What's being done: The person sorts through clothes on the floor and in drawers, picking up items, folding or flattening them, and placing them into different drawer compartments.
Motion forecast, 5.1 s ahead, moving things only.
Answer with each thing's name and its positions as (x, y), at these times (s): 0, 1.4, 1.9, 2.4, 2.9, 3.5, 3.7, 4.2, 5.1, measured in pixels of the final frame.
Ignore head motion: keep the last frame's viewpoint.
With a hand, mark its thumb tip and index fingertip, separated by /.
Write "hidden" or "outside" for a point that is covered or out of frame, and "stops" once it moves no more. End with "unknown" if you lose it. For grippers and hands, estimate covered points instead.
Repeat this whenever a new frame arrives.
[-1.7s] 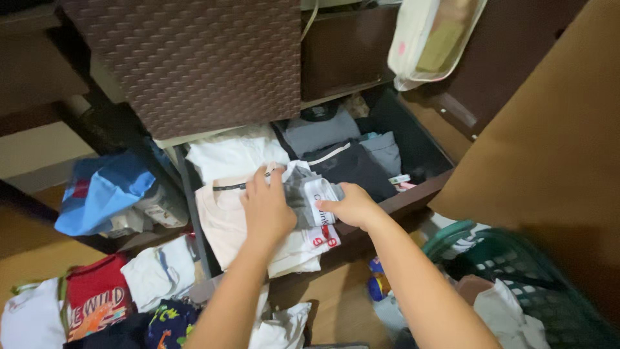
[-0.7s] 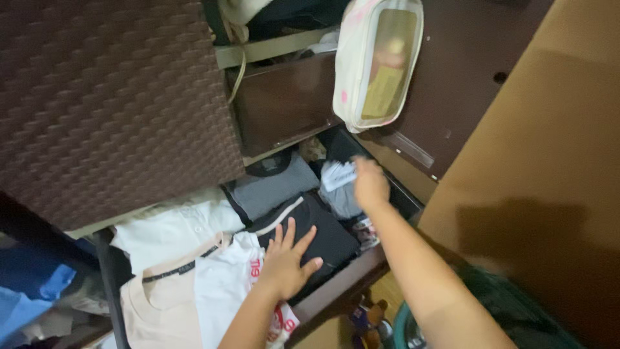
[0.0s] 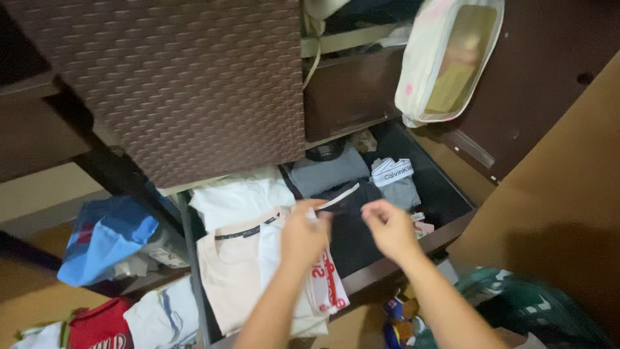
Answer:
white underwear with red lettering: (302, 271) (368, 250) (426, 151) (401, 159) (384, 168) (384, 168) (384, 168) (384, 168) hidden
wide brown woven-front drawer: (356, 283) (356, 283) (356, 283) (356, 283) (356, 283) (327, 249) (318, 228) (311, 203) (296, 180)
left hand: (329, 216)/(325, 203) (370, 233)/(366, 218) (374, 197)/(378, 197) (365, 194)/(359, 189) (360, 287)/(354, 260) (289, 286)/(294, 250) (286, 247)/(278, 201) (281, 213)/(259, 185) (262, 197)/(270, 171)
right hand: (364, 212)/(364, 212) (388, 206)/(387, 194) (425, 169)/(428, 156) (382, 182)/(383, 165) (387, 255)/(422, 232) (358, 209)/(411, 204) (328, 191)/(344, 153) (286, 168)/(303, 157) (337, 196)/(359, 174)

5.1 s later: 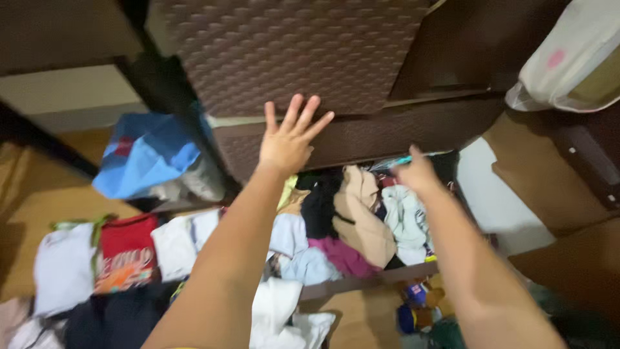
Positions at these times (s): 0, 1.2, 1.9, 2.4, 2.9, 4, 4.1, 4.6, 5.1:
white garment with small print: (274, 308) (302, 283) (394, 334) (397, 333) (397, 333) hidden hidden hidden hidden
white folded garment: (308, 330) (308, 330) (306, 339) outside (320, 341) outside outside (377, 341) (412, 334)
brown woven cabinet door with yellow handle: (286, 53) (286, 53) (286, 53) (286, 53) (286, 53) (286, 53) (286, 53) (286, 53) outside
left hand: (315, 146)/(333, 119) (241, 329)/(246, 321) (293, 345)/(282, 328) (277, 333)/(284, 324) (320, 342)/(309, 328) outside outside/(317, 348) (344, 319)/(329, 295) (311, 273)/(311, 258)
right hand: (391, 164)/(421, 145) (351, 251)/(333, 241) (423, 288)/(423, 284) outside/(297, 348) (338, 337)/(339, 317) outside/(419, 321) outside/(400, 320) (392, 332)/(393, 321) (400, 37)/(418, 30)

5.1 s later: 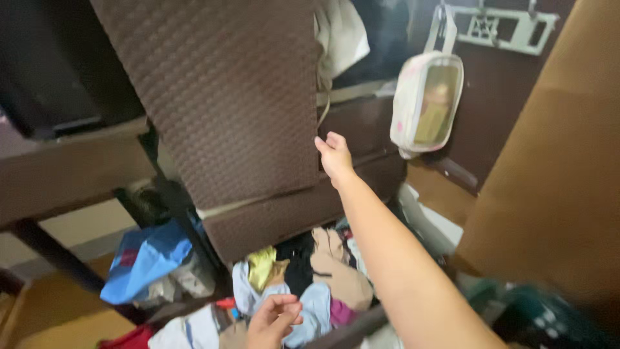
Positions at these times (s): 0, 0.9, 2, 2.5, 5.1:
brown woven cabinet door with yellow handle: (228, 102) (169, 109) hidden (240, 95) outside
left hand: (294, 310)/(293, 301) (235, 194)/(190, 180) unknown
right hand: (313, 141)/(324, 135) (312, 118)/(308, 113) (341, 100)/(338, 96) (348, 137)/(350, 111) outside

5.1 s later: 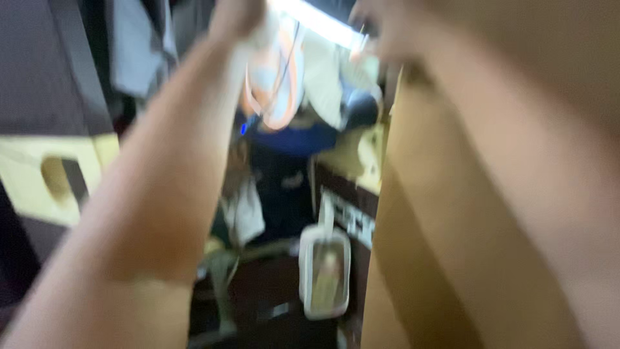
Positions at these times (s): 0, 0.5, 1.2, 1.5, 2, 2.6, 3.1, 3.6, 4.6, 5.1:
ring light: (315, 21) (329, 23) (320, 58) (322, 74) (307, 88) (303, 87) (303, 87) hidden hidden hidden
white toiletry bag with clear window: (325, 271) (325, 271) (325, 271) (325, 271) (325, 271) (325, 271) (325, 271) (325, 271) (308, 256) (298, 271)
left hand: (272, 48)/(291, 25) (269, 39)/(288, 6) (265, 67)/(277, 40) (279, 85)/(276, 53) (276, 109)/(268, 62) (227, 126)/(226, 53) outside outside (314, 283)/(302, 270) (303, 303)/(296, 285)
right hand: (350, 56)/(340, 24) (370, 39)/(360, 13) (366, 81)/(358, 41) (366, 94)/(354, 61) (358, 113)/(342, 67) (377, 97)/(358, 42) (292, 292)/(285, 290) (284, 293)/(282, 283) (310, 214)/(326, 197) (311, 211)/(309, 198)

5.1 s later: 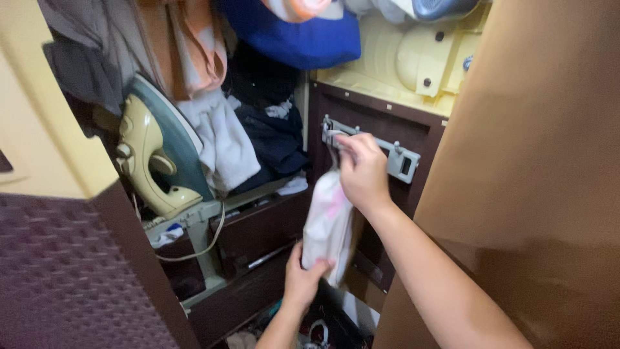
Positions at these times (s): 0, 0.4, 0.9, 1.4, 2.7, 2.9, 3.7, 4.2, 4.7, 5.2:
white toiletry bag with clear window: (331, 227) (362, 240) (371, 244) (401, 254) stops
small dark brown drawer: (263, 235) (263, 235) (263, 235) (270, 258) (305, 324) stops
pale yellow shorts: hidden hidden hidden hidden (268, 213) (279, 221) outside outside outside outside
left hand: (330, 259)/(314, 240) (361, 279)/(346, 256) (358, 295)/(337, 253) (320, 348)/(319, 335) (261, 279)/(252, 246) (282, 228)/(247, 181) (198, 331)/(182, 314) outside outside outside
right hand: (343, 154)/(340, 137) (386, 150)/(375, 138) (375, 181)/(377, 171) (245, 248)/(257, 229) (292, 195)/(291, 189) (291, 201)/(284, 191) (326, 273)/(325, 263) outside outside outside

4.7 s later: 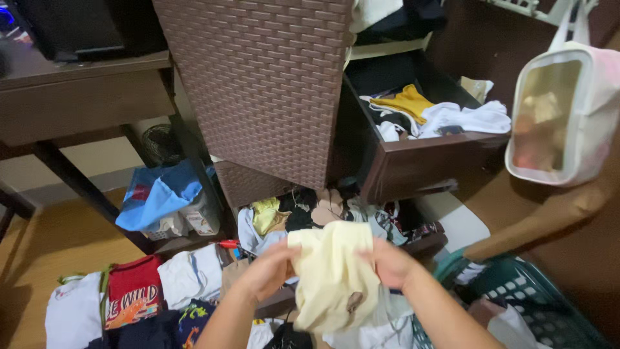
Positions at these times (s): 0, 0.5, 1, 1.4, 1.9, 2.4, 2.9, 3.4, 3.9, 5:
pale yellow shorts: (334, 274) (334, 253) (318, 212) (313, 260) (331, 234) (345, 220) (367, 198) (367, 198) (367, 198) hidden
mustard yellow garment bundle: (407, 102) (407, 102) (407, 102) (407, 102) (407, 102) (402, 94) (432, 78) (403, 84) (425, 82) (324, 236)
left hand: (307, 256)/(315, 249) (316, 250)/(311, 225) (294, 225)/(293, 205) (292, 279)/(289, 270) (327, 223)/(323, 207) (390, 122)/(400, 106) (397, 87)/(404, 98) (387, 69)/(403, 65) (409, 58)/(429, 56) (299, 215)/(313, 216)
right hand: (354, 253)/(339, 246) (342, 230)/(335, 226) (340, 228)/(335, 210) (336, 278)/(335, 273) (370, 240)/(363, 238) (402, 115)/(404, 97) (440, 82)/(435, 76) (460, 110)/(444, 89) (461, 52)/(435, 59) (348, 216)/(346, 202)

